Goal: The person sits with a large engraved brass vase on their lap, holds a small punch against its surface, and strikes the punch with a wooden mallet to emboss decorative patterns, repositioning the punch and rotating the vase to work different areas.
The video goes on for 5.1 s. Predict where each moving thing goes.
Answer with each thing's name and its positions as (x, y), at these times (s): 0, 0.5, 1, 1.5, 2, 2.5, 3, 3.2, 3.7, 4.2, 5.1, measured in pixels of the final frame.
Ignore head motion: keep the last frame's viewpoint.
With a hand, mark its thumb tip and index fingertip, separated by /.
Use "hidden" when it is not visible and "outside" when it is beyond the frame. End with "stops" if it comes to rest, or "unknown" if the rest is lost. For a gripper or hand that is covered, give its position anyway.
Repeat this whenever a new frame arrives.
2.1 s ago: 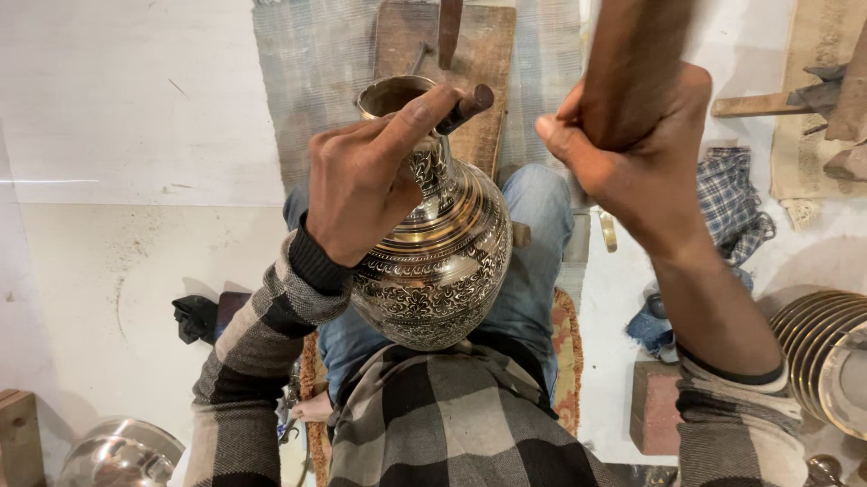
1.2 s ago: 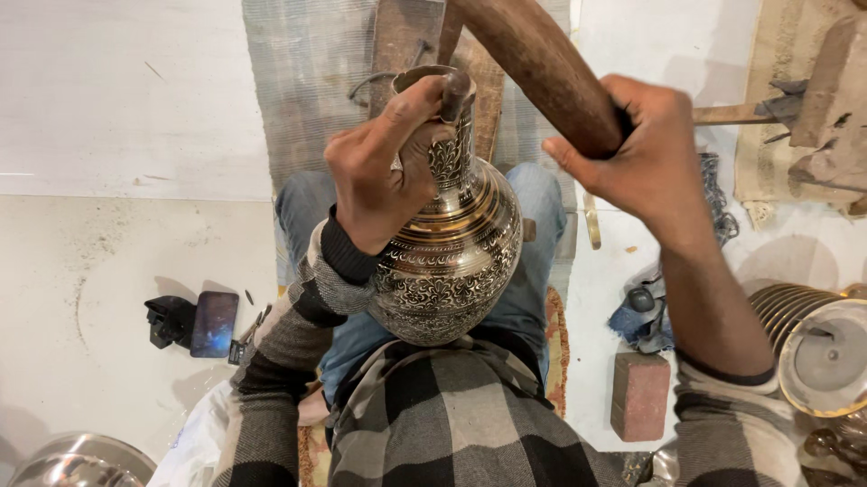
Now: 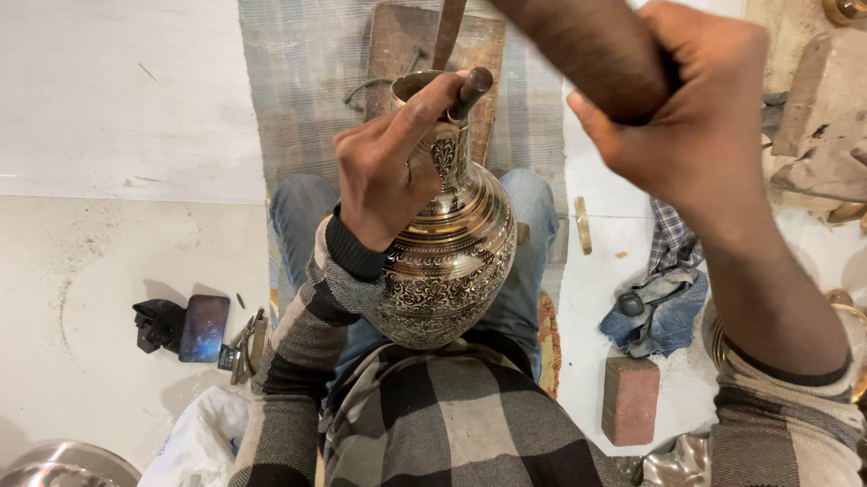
engraved brass vase: (438, 227) (438, 227) (438, 227) (438, 227) (438, 227) (438, 227) (432, 226) (433, 225) (431, 226) (431, 234) (423, 238)
small dark metal punch: (466, 97) (466, 108) (475, 99) (480, 97) (476, 102) (260, 103) (338, 124) (343, 119) (389, 117) (298, 163) hidden
wooden mallet stick: (589, 47) (513, 61) (597, 53) (648, 51) (518, 46) (595, 203) (523, 262) (529, 263) (553, 298) (653, 228) (550, 295)
left hand: (420, 115)/(450, 71) (416, 130)/(455, 76) (412, 139)/(461, 74) (414, 129)/(459, 70) (415, 141)/(458, 77) (292, 129)/(261, 84) (354, 148)/(346, 111) (361, 141)/(356, 97) (400, 108)/(421, 77) (304, 175)/(297, 145) (332, 147)/(339, 134)
right hand: (583, 103)/(606, 89) (595, 112)/(620, 96) (605, 109)/(625, 98) (587, 107)/(598, 98) (584, 115)/(605, 91) (550, 220)/(559, 202) (512, 263)/(488, 234) (517, 274)/(491, 241) (531, 339)/(511, 317) (603, 260)/(611, 249) (507, 320)/(505, 306)

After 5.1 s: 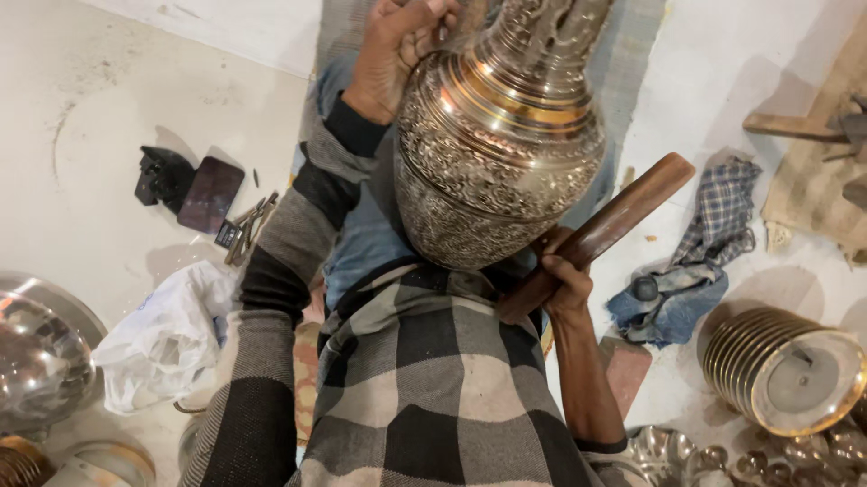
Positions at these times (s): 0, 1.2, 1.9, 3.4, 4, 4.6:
small dark metal punch: hidden (358, 76) outside outside stops
wooden mallet stick: (599, 235) (581, 292) outside outside outside outside
left hand: outside (377, 85)/(369, 55) (464, 30)/outside (539, 16)/outside (532, 15)/outside (537, 12)/outside
right hand: (547, 252)/(547, 239) (544, 295)/(556, 282) (781, 314)/(809, 289) (727, 78)/(747, 13) (702, 43)/outside (756, 37)/outside

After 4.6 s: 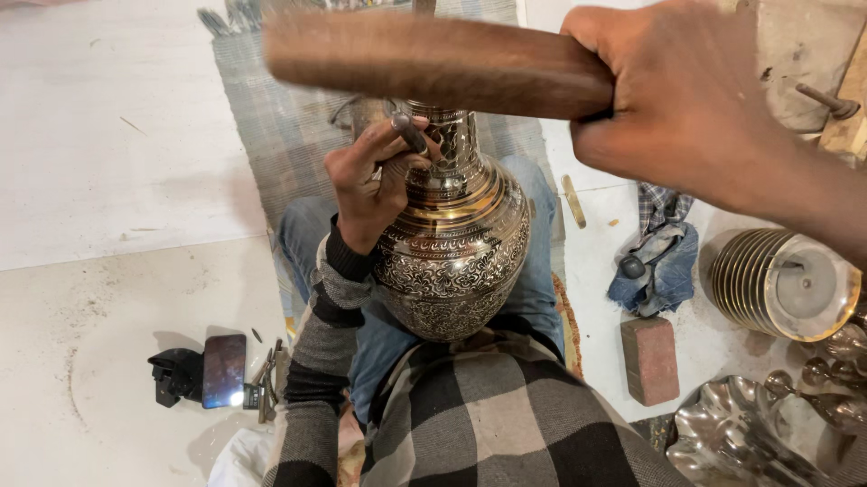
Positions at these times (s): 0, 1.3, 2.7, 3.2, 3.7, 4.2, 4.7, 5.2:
small dark metal punch: (410, 134) (410, 125) (446, 144) (456, 156) (455, 160) (443, 167) (457, 172) (452, 155)
wooden mallet stick: (447, 65) (495, 27) (558, 145) (651, 135) (642, 160) (565, 169) (616, 196) (580, 185)
left hand: (422, 140)/(422, 115) (422, 136)/(417, 103) (416, 139)/(449, 139) (410, 148)/(450, 137) (404, 152)/(450, 136) (406, 152)/(447, 137) (404, 158)/(448, 145) (406, 148)/(449, 141)
right hand: (577, 125)/(587, 87) (579, 134)/(591, 111) (563, 214)/(578, 188) (584, 195)/(600, 185) (612, 205)/(620, 182) (636, 201)/(644, 174) (613, 218)/(629, 187) (617, 207)/(631, 192)

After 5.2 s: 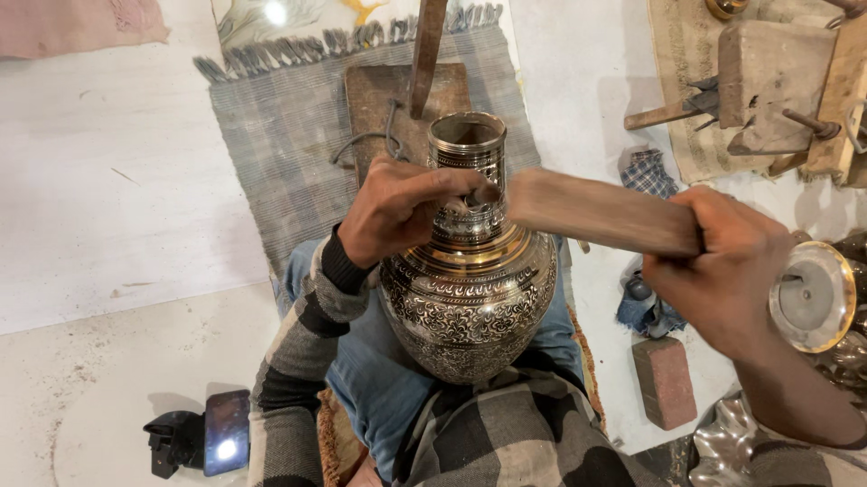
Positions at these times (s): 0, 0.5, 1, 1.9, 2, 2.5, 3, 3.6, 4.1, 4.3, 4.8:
small dark metal punch: (481, 195) (489, 200) (479, 181) (476, 185) (467, 191) (479, 185) (464, 184) (465, 158) (474, 154) (462, 157) (489, 149)
wooden mallet stick: (607, 216) (604, 200) (726, 119) (632, 169) (588, 175) (602, 166) (581, 167) (609, 76) (642, 80) (591, 117) (607, 166)
left hand: (430, 189)/(480, 182) (437, 192)/(485, 172) (440, 178)/(467, 162) (432, 185)/(461, 160) (431, 186)/(466, 162) (446, 181)/(474, 169) (432, 177)/(474, 162) (450, 164)/(464, 143) (439, 173)/(462, 141) (453, 160)/(457, 135) (446, 145)/(492, 133)
right hand: (647, 237)/(661, 222) (665, 228)/(678, 211) (629, 205)/(642, 196) (655, 201)/(674, 190) (675, 191)/(690, 173) (661, 201)/(675, 187) (672, 183)/(694, 171) (666, 140)/(676, 117) (661, 145)/(683, 122) (683, 171)/(710, 147) (587, 233)/(604, 217)

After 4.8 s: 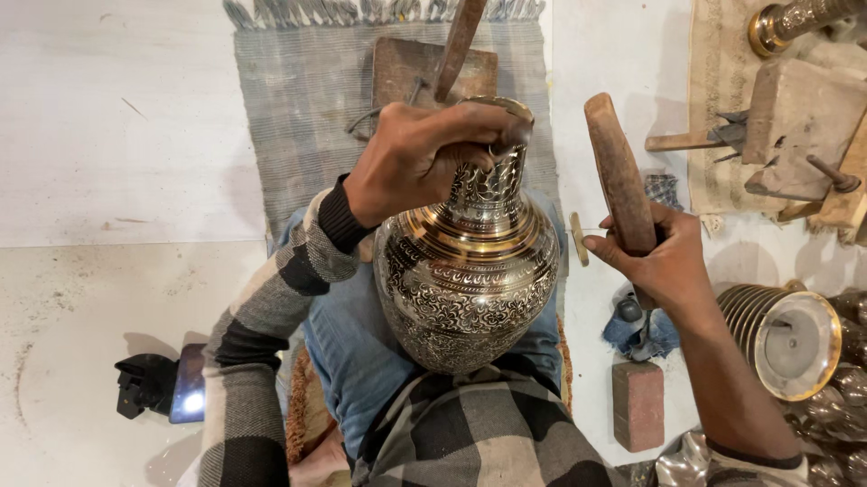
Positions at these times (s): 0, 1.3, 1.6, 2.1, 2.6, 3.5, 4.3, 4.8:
small dark metal punch: (507, 139) (522, 166) (524, 171) (525, 183) (540, 167) (550, 177) (550, 188) (552, 197)
wooden mallet stick: (620, 179) (644, 196) (745, 228) (636, 212) (751, 237) (694, 203) (645, 227) (736, 284)
left hand: (463, 128)/(512, 121) (475, 151)/(526, 140) (468, 158)/(528, 142) (467, 159)/(522, 160) (480, 144)/(536, 142) (478, 149)/(549, 149) (481, 149)/(554, 159) (490, 149)/(558, 165)
right hand: (590, 243)/(609, 230) (674, 232)/(691, 221) (665, 248)/(679, 223) (653, 247)/(680, 243) (645, 246)/(665, 247) (612, 244)/(628, 242) (644, 242)/(665, 238) (642, 247)/(669, 245)

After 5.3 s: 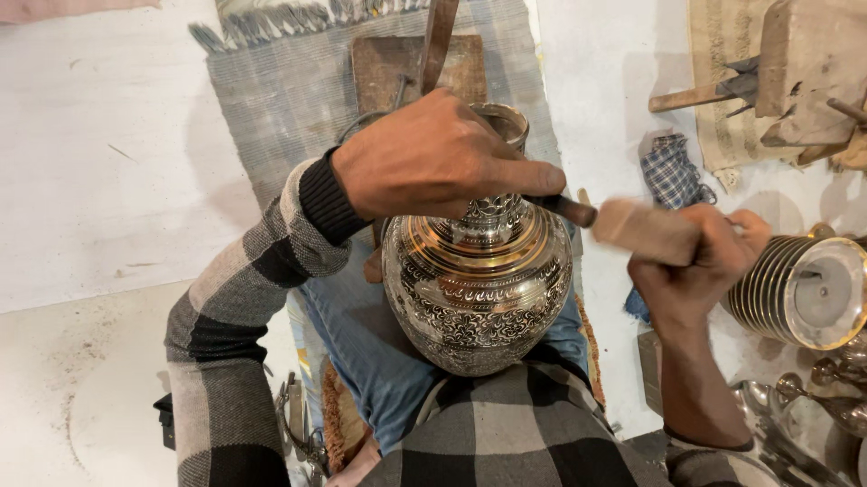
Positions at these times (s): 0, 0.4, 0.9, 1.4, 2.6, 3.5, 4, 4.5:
small dark metal punch: (558, 206) (563, 214) (574, 192) (564, 197) (542, 190) (558, 228) (554, 245) (557, 221)
wooden mallet stick: (650, 233) (658, 255) (662, 218) (697, 251) (640, 218) (717, 288) (691, 308) (655, 250)
left hand: (487, 160)/(566, 174) (500, 158)/(572, 175) (496, 149)/(590, 159) (483, 152)/(568, 163) (482, 191)/(536, 176) (492, 185)/(559, 197) (506, 202)/(570, 208) (494, 185)/(560, 189)
right hand: (649, 229)/(671, 223) (644, 230)/(658, 233) (624, 223)/(640, 250) (639, 226)/(663, 230) (593, 250)/(598, 255) (621, 247)/(643, 256) (603, 240)/(619, 242) (586, 252)/(592, 256)

